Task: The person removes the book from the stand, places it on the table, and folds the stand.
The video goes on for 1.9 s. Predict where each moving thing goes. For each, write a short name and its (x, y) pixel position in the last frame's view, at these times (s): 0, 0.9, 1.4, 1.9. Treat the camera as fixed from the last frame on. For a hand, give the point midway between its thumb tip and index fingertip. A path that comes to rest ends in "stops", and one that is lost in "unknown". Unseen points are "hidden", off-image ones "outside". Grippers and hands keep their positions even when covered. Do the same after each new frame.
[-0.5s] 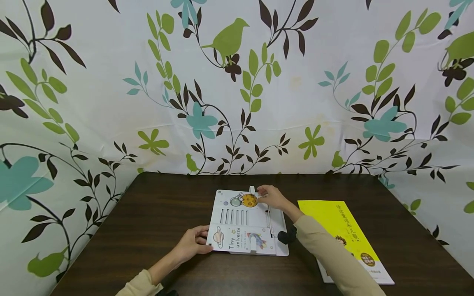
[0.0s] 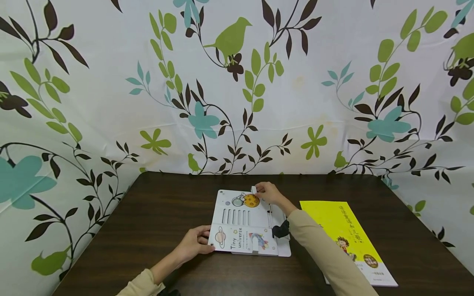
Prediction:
right hand: (253, 192) (254, 195) (256, 196) (271, 196)

